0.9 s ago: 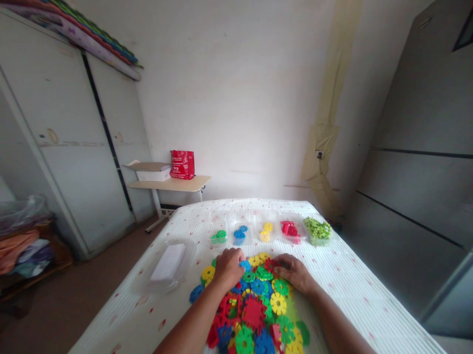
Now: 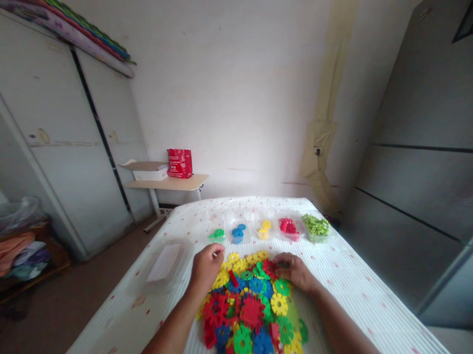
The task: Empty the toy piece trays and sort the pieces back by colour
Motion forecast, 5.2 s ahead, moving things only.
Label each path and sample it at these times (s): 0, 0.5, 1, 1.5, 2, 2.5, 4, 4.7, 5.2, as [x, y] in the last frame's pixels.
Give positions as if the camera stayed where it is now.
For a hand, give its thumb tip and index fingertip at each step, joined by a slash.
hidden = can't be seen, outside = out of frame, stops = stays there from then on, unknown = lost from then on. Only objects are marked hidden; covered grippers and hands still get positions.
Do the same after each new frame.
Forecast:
yellow gear-shaped toy piece: [262, 256] [262, 254] [260, 254] [262, 233] [264, 230] [264, 230] hidden hidden hidden
green gear-shaped toy piece: [246, 275] [246, 275] [246, 275] [246, 275] [246, 275] [246, 275] [247, 280] [237, 267] [210, 229]
left hand: [221, 253]/[225, 251] [207, 281]/[212, 281] [207, 282]/[213, 283] [207, 282]/[213, 283] [206, 282]/[212, 282] [206, 268]/[212, 257] [237, 285]/[240, 285] [230, 267]/[232, 264] [214, 239]/[217, 237]
right hand: [276, 271]/[274, 267] [261, 259]/[259, 250] [261, 261]/[258, 253] [268, 236]/[265, 237] [277, 241]/[272, 240] [288, 260]/[284, 261] [264, 269]/[257, 271] [262, 278]/[254, 271] [274, 265]/[269, 266]

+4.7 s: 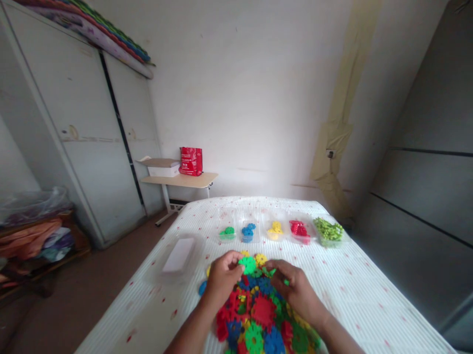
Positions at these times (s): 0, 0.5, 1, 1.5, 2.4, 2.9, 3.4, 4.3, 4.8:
green gear-shaped toy piece: [248, 265] [221, 226] stops
yellow gear-shaped toy piece: [260, 260] [260, 260] [259, 257] [256, 252] [275, 229] hidden hidden hidden hidden
yellow gear-shaped toy piece: hidden [250, 264] [250, 264] [250, 264] [250, 262] [264, 243] [274, 228] [274, 228] hidden
green gear-shaped toy piece: [218, 261] [218, 261] [218, 261] [218, 261] [218, 261] hidden hidden hidden [222, 275]
left hand: [242, 264]/[244, 261] [226, 236]/[228, 233] [216, 282]/[222, 274] [218, 283]/[224, 272] [219, 284]/[228, 272] [219, 286]/[229, 275] [220, 287]/[229, 275] [216, 277]/[223, 265] [220, 276]/[226, 268]
right hand: [274, 278]/[266, 270] [286, 266]/[280, 267] [266, 260]/[257, 251] [261, 256]/[253, 252] [254, 271]/[248, 263] [261, 251]/[261, 251] [276, 219]/[278, 211] [300, 265]/[298, 269] [300, 266]/[298, 271]

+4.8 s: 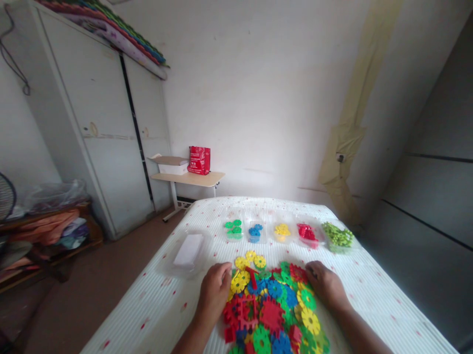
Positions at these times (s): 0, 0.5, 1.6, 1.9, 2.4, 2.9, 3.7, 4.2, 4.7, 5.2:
green gear-shaped toy piece: [231, 272] [231, 277] [231, 226] [231, 226] [231, 226] hidden hidden hidden hidden hidden
red square toy piece: [299, 273] [299, 273] [299, 273] [297, 272] [300, 271] [309, 272] [307, 232] stops
left hand: [228, 273]/[234, 266] [225, 283]/[236, 270] unknown
right hand: [307, 270]/[306, 275] [308, 270]/[306, 274] [309, 269]/[306, 274] [304, 267]/[298, 264] [298, 275]/[297, 266] [311, 265]/[306, 261] [317, 266]/[314, 267] [316, 270]/[312, 270] stops

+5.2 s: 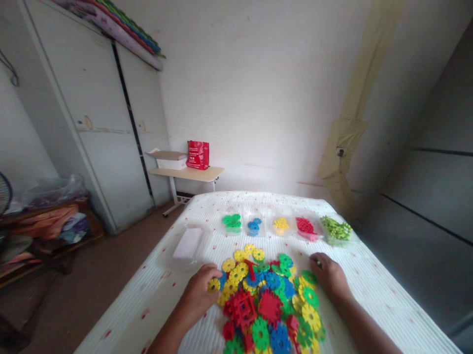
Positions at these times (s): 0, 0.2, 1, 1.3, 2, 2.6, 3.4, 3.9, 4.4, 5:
yellow gear-shaped toy piece: [214, 285] [210, 285] hidden hidden [205, 303] stops
blue gear-shaped toy piece: [221, 281] [219, 283] [218, 281] [217, 279] [217, 276] [224, 276] [236, 284] [256, 239] [260, 222] [260, 222]
left hand: [212, 294]/[223, 278] [210, 294]/[223, 275] [212, 291]/[224, 270] [216, 287]/[224, 269] [224, 278]/[225, 268] [222, 277]/[227, 266] [232, 278]/[233, 272] [220, 271]/[226, 264] [217, 280]/[227, 274] [219, 277]/[230, 272]
right hand: [313, 261]/[310, 263] [313, 262]/[310, 263] [313, 262]/[310, 263] [313, 262]/[310, 263] [314, 262]/[309, 263] [298, 258]/[294, 260] [244, 287]/[244, 283] [261, 245]/[261, 245] [283, 231]/[279, 234] [316, 260]/[313, 262]

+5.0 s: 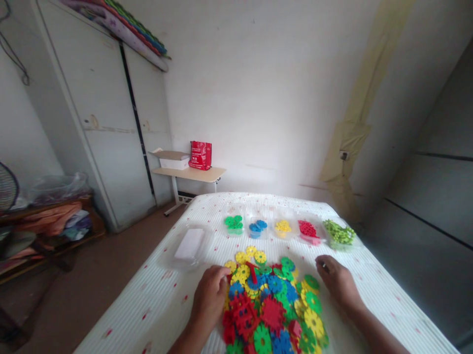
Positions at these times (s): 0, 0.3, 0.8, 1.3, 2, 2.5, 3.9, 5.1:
yellow gear-shaped toy piece: [240, 258] [242, 257] [245, 256] [245, 254] [261, 281] [287, 221] [284, 226] [284, 226]
left hand: [220, 279]/[231, 274] [238, 260]/[244, 256] [239, 261]/[244, 256] [239, 257]/[247, 253] [255, 286]/[259, 287] [235, 271]/[239, 270] [235, 275]/[241, 276] [236, 274]/[244, 274]
right hand: [318, 265]/[316, 266] [326, 273]/[324, 275] [327, 273]/[324, 275] [327, 271]/[322, 272] [269, 286]/[264, 286] [292, 225]/[288, 223] [301, 258]/[302, 260] [300, 277]/[286, 271]

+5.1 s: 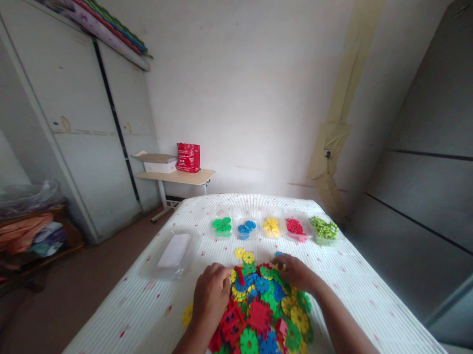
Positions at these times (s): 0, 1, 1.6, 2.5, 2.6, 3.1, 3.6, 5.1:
green gear-shaped toy piece: hidden [282, 276] [254, 281] [225, 223] stops
yellow gear-shaped toy piece: [239, 253] [239, 253] [239, 253] [239, 253] [239, 253] [239, 253] [241, 252] [270, 224]
yellow gear-shaped toy piece: [248, 258] [248, 258] [248, 258] [248, 258] [248, 258] [248, 255] [244, 251] [272, 226]
left hand: [224, 278]/[232, 277] [227, 278]/[236, 278] [249, 286]/[248, 288] [217, 240]/[218, 238] [211, 256]/[215, 255] [205, 285]/[215, 277] [206, 286]/[216, 278] [221, 314]/[219, 273]
right hand: [287, 275]/[274, 270] [287, 284]/[284, 274] [260, 287]/[260, 277] [280, 272]/[282, 275] [279, 270]/[280, 274] [249, 259]/[249, 251] [249, 253]/[246, 248] [303, 309]/[299, 276]

